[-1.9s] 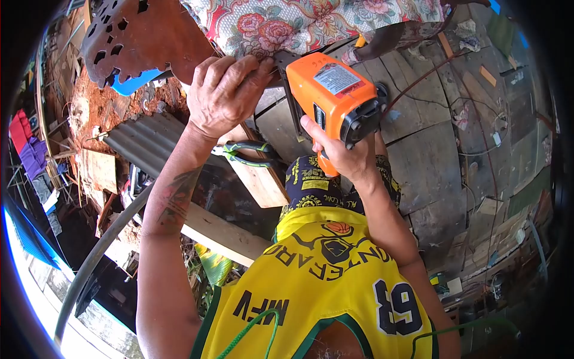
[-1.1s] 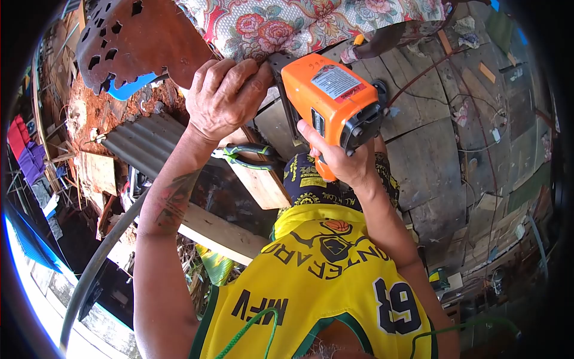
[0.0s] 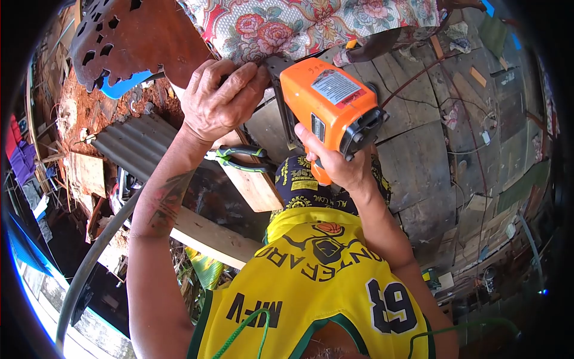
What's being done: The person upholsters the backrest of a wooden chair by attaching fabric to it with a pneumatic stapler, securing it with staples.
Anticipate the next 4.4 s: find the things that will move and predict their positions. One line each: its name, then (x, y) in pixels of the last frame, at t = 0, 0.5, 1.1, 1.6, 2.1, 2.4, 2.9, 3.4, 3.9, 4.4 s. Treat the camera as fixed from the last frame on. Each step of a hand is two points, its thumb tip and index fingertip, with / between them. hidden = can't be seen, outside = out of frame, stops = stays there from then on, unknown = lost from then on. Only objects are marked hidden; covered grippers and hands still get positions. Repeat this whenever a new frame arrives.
orange pneumatic stapler: (326, 103) (323, 101) (328, 97) (543, 183) hidden hidden hidden hidden (284, 4) (258, 48)
floral upholstery fabric: (308, 23) (309, 22) (316, 16) outside outside outside outside outside (318, 22) (316, 43)
left hand: (252, 82)/(264, 73) (251, 84)/(260, 75) (251, 85)/(261, 74) (216, 107)/(215, 101) (249, 76)/(243, 81) (257, 66)/(243, 67) (289, 44)/(240, 58) (246, 72)/(248, 97) (237, 81)/(243, 86) (234, 85)/(242, 92)
right hand: (295, 131)/(303, 128) (295, 132)/(302, 127) (300, 136)/(305, 120) (538, 173)/(535, 145) unknown

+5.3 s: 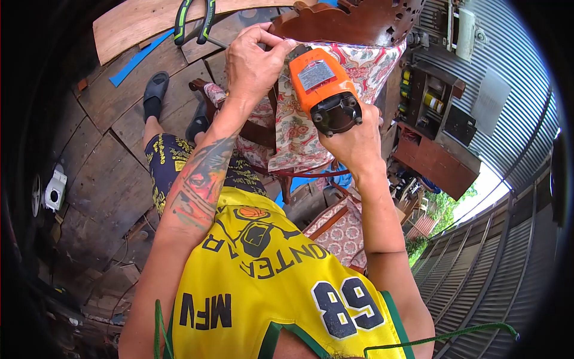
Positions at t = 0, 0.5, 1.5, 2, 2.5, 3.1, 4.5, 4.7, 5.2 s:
orange pneumatic stapler: (321, 87) (318, 87) (400, 111) (373, 100) (353, 90) (333, 96) (317, 87) (312, 87) (352, 104)
floral upholstery fabric: (296, 115) (294, 114) (333, 104) (321, 105) (323, 108) (309, 114) (308, 116) (304, 117) (319, 106)
left hand: (288, 42)/(278, 43) (290, 44)/(279, 44) (296, 62)/(282, 57) (284, 57)/(258, 55) (295, 70)/(292, 62) (286, 56)/(274, 54) (285, 53)/(274, 53) (282, 54)/(273, 55) (276, 65)/(268, 63)
right hand: (316, 117)/(323, 107) (317, 118)/(318, 107) (390, 137)/(395, 130) (375, 131)/(379, 112) (360, 127)/(363, 106) (342, 123)/(333, 85) (332, 122)/(329, 81) (329, 120)/(328, 83) (362, 128)/(354, 94)

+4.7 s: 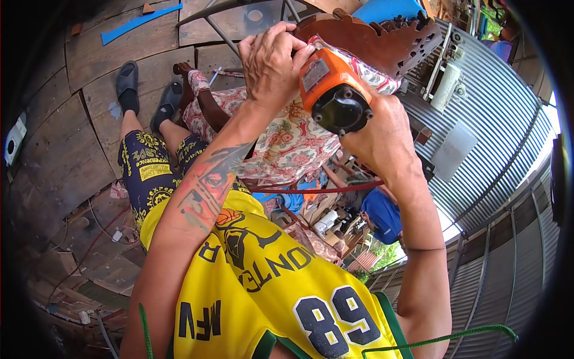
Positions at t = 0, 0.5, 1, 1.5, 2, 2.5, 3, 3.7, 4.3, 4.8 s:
orange pneumatic stapler: (332, 90) (366, 119) (349, 113) (341, 103) (334, 97) (322, 93) (331, 101) (339, 202) (353, 148) (345, 152)
floral upholstery fabric: (294, 126) (312, 118) (311, 126) (305, 126) (302, 126) (299, 126) (299, 129) (325, 117) stops
left hand: (308, 49)/(298, 48) (299, 58)/(290, 55) (302, 77)/(308, 68) (301, 60)/(292, 54) (297, 57)/(286, 52) (299, 56)/(284, 35) (297, 56)/(281, 35) (311, 64)/(290, 35) outside (194, 28)/(186, 49)
right hand: (340, 127)/(348, 90) (368, 143)/(372, 107) (358, 142)/(357, 99) (358, 136)/(351, 87) (352, 129)/(347, 85) (345, 127)/(344, 94) (351, 133)/(352, 98) (321, 204)/(325, 198) (336, 144)/(352, 145) (330, 149)/(337, 154)

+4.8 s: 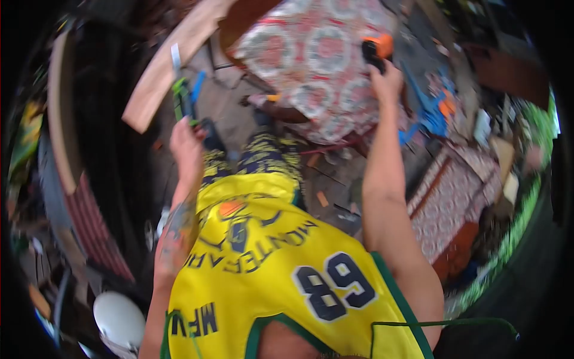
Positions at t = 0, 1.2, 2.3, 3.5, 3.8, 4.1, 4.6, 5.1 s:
green-handled long-nose pliers: (181, 88) (307, 92) (287, 69) (286, 50) (283, 50) (286, 46) (287, 39) (276, 26)
floral upholstery fabric: (318, 63) (318, 63) (320, 43) (315, 62) (315, 63) (320, 61) (323, 58) (325, 55)
left hand: (184, 118)/(194, 123) (288, 130)/(289, 128) (262, 60)/(264, 62) (263, 54)/(264, 59) (261, 54)/(265, 57) (261, 54)/(265, 57) (262, 62)/(263, 69) (259, 63)/(260, 72)
right hand: (368, 66)/(383, 63) (296, 103)/(288, 88) (301, 79)/(311, 76) (310, 45)/(299, 38) (306, 44)/(291, 33) (299, 35)/(293, 29) (308, 36)/(297, 22) (296, 38)/(309, 28)

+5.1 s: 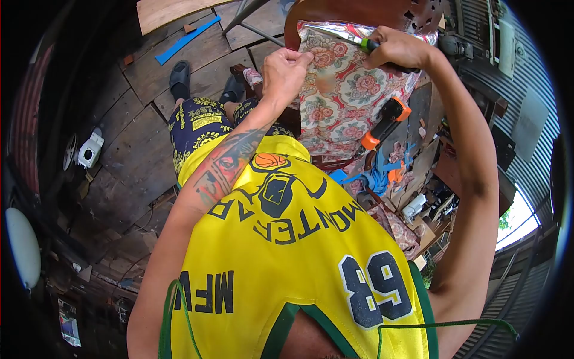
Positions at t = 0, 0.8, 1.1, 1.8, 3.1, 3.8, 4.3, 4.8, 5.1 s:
green-handled long-nose pliers: (361, 43) (308, 117) (288, 113) (303, 124) (266, 64) (265, 54) stops
floral upholstery fabric: (352, 85) (342, 99) stops
left hand: (309, 54)/(301, 61) (305, 70)/(309, 73) (291, 68)/(295, 71) (382, 54)/(403, 45) (375, 87)/(401, 96) (311, 48)/(356, 62) (310, 49)/(356, 61) (305, 55)/(356, 60) (305, 53)/(356, 60)
right hand: (370, 67)/(382, 68) (298, 122)/(288, 118) (280, 121)/(276, 124) (297, 125)/(296, 110) (262, 65)/(256, 50) (255, 54)/(254, 39) (260, 58)/(254, 41) (259, 56)/(243, 44) (266, 60)/(244, 56)

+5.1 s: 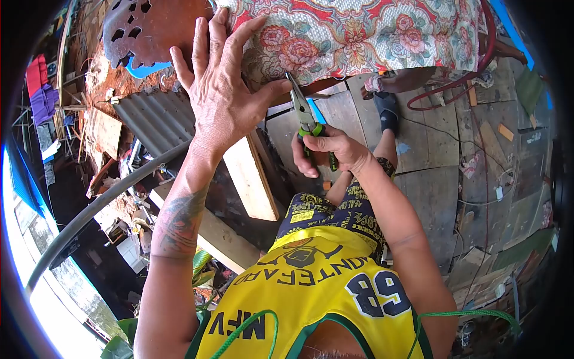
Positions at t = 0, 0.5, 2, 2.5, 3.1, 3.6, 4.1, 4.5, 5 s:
orange pneumatic stapler: hidden hidden hidden hidden hidden outside outside hidden (434, 206)
green-handled long-nose pliers: (307, 124) (316, 124) (305, 200) (238, 155) (238, 160) stops
floral upholstery fabric: (354, 36) (354, 36) (354, 36) (354, 36) (335, 19) (336, 17) (333, 25) (341, 24) (342, 38)
left hand: (292, 87)/(269, 21) (289, 90)/(263, 19) (211, 152)/(204, 130) (236, 153)/(213, 136) (282, 76)/(246, 87) (304, 86)/(270, 104) (292, 76)/(231, 97) (295, 78)/(225, 95) (297, 77)/(224, 97)
right hand: (307, 135)/(303, 156) (297, 136)/(310, 146) (290, 231)/(310, 212) (277, 223)/(293, 195) (436, 131)/(443, 107) unknown

